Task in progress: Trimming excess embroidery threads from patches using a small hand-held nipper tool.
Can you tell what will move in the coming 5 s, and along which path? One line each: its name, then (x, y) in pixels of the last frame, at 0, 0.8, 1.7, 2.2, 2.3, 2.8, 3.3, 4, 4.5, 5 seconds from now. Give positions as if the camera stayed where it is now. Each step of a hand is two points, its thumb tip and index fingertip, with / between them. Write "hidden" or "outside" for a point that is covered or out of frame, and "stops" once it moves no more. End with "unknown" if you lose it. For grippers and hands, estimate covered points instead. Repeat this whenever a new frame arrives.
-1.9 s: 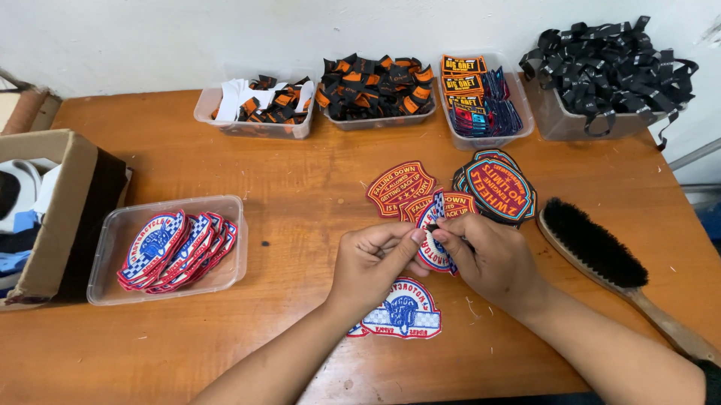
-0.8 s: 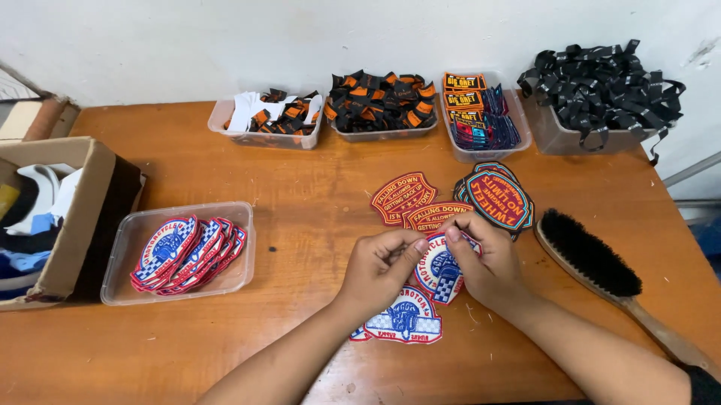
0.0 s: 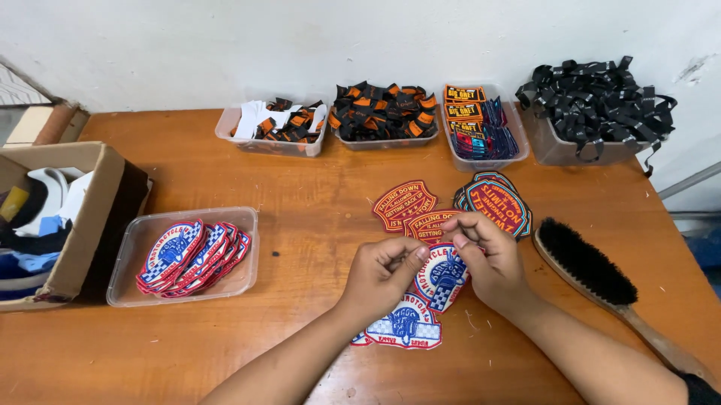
red, white and blue motorcycle patch: (443, 275) (431, 277) (440, 253) (442, 249) (442, 248) (442, 248) (442, 248) (433, 275) stops
small black thread nipper: (478, 244) (468, 250) (453, 248) (441, 243) (441, 243) (440, 242) (441, 244) (475, 249) (475, 251) (481, 248)
left hand: (423, 251)/(430, 256) (421, 244)/(429, 253) (422, 243)/(423, 237) (424, 247)/(426, 237) (422, 247)/(424, 238) (423, 253)/(425, 242) stops
right hand: (457, 237)/(443, 229) (447, 243)/(443, 230) (438, 244)/(440, 230) (442, 242)/(438, 238) (441, 242)/(439, 239) (445, 244)/(439, 243) (445, 244)/(440, 246) (448, 234)/(446, 230) (450, 237)/(448, 233) (457, 229)/(447, 225)

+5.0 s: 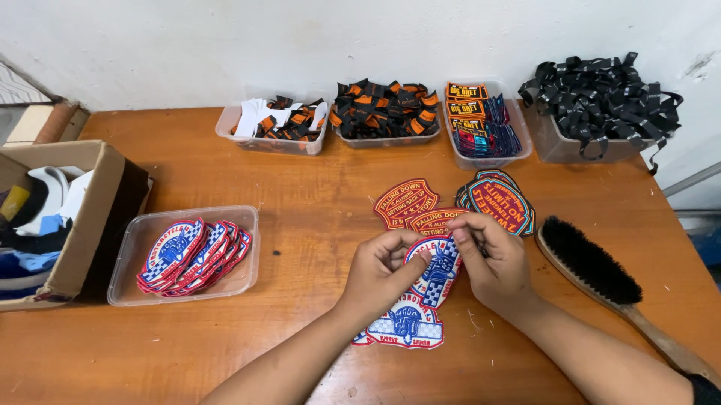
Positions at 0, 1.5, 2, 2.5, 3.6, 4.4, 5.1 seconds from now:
red, white and blue motorcycle patch: (435, 270) (444, 257) (454, 270) (437, 257) (437, 268) (430, 273) (433, 276)
small black thread nipper: (482, 246) (489, 229) (478, 231) (506, 225) (474, 230) (447, 252) (446, 257)
left hand: (427, 256)/(430, 243) (425, 256)/(429, 244) (448, 277)/(445, 266) (427, 252)/(424, 261) (426, 252)/(434, 255) (423, 252)/(433, 253) (425, 256)/(434, 259)
right hand: (458, 228)/(448, 223) (469, 218)/(459, 221) (458, 222)/(449, 222) (525, 213)/(481, 195) (482, 235)/(453, 209) (449, 255)/(443, 239) (449, 259)/(441, 242)

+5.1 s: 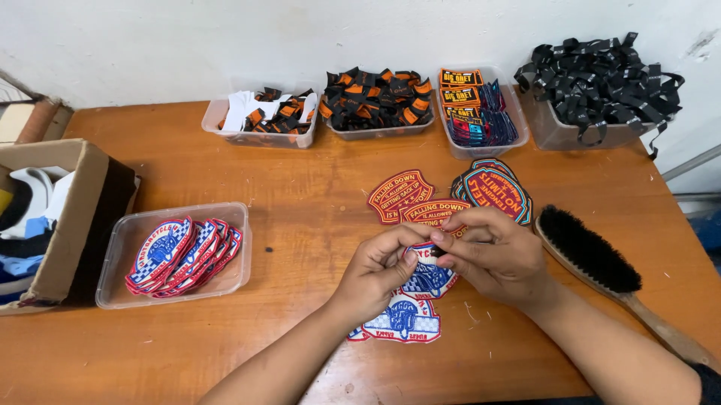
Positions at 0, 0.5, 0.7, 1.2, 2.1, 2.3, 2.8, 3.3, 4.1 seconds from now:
red, white and blue motorcycle patch: (427, 271) (426, 272) (428, 274) (425, 265) (411, 298) (407, 319) (393, 323) (385, 330) (386, 328)
small black thread nipper: (440, 251) (440, 253) (442, 255) (469, 253) (460, 250) (452, 268) (439, 295) (424, 347) (421, 322)
left hand: (419, 250)/(428, 253) (422, 252)/(431, 257) (424, 253)/(433, 254) (418, 251)/(428, 242) (410, 289)/(410, 287) (397, 314)/(397, 302) (387, 317)/(384, 312) (377, 317)/(391, 311) (376, 317)/(388, 316)
right hand: (443, 254)/(435, 236) (438, 255)/(433, 246) (440, 259)/(437, 252) (431, 251)/(439, 253) (426, 256)/(430, 252) (419, 275)/(423, 272) (432, 279)/(414, 288) (392, 321)/(412, 342) (393, 315)/(409, 331)

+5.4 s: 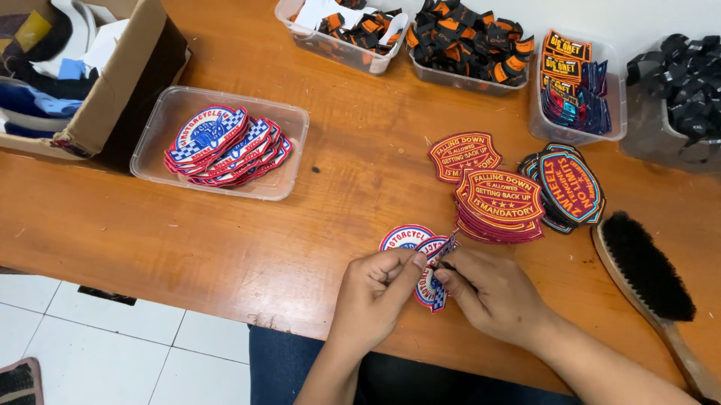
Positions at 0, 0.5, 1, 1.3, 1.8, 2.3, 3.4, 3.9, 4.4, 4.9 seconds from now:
red, white and blue motorcycle patch: (434, 276) (439, 282) (436, 267) (436, 267) (438, 269) (435, 267) (434, 269) (440, 276) (441, 290) (454, 291)
small black thread nipper: (453, 271) (456, 259) (472, 263) (462, 264) (451, 265) (442, 265) (444, 268) (487, 241) (486, 248) (493, 245)
left hand: (423, 258)/(438, 270) (431, 265)/(436, 285) (412, 251)/(421, 265) (410, 253)/(416, 251) (413, 259)/(410, 236) (411, 258)/(411, 244) (412, 258)/(412, 249) (416, 261)/(417, 247) (438, 271)/(432, 250) (446, 307)/(442, 290)
right hand: (440, 274)/(452, 285) (446, 267)/(452, 278) (456, 264)/(459, 231) (447, 273)/(451, 246) (439, 274)/(440, 250) (437, 274)/(437, 257) (435, 273)/(437, 264) (446, 256)/(458, 250) (455, 251)/(454, 257) (460, 244)/(458, 252)

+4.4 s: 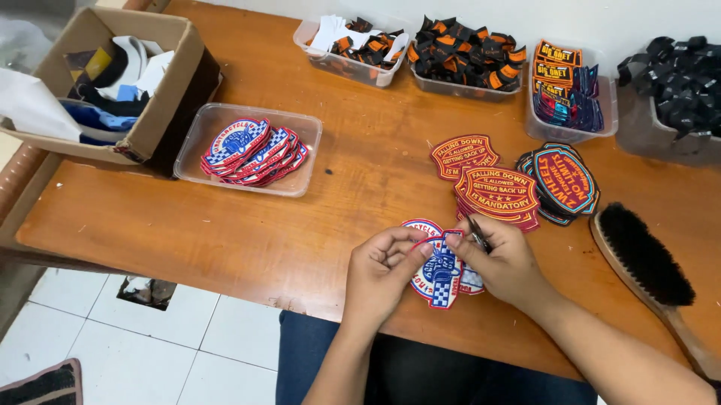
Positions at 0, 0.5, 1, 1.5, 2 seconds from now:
red, white and blue motorcycle patch: (438, 270) (450, 270) (463, 282) (423, 272) (417, 268)
small black thread nipper: (478, 234) (483, 230) (491, 228) (494, 245) (448, 269)
left hand: (433, 250)/(429, 234) (441, 282)/(438, 269) (471, 310)/(433, 305) (410, 264)/(418, 260) (413, 256)/(420, 257)
right hand: (451, 238)/(450, 244) (454, 230)/(453, 238) (466, 234)/(470, 242) (496, 250)/(472, 221) (435, 272)/(437, 254)

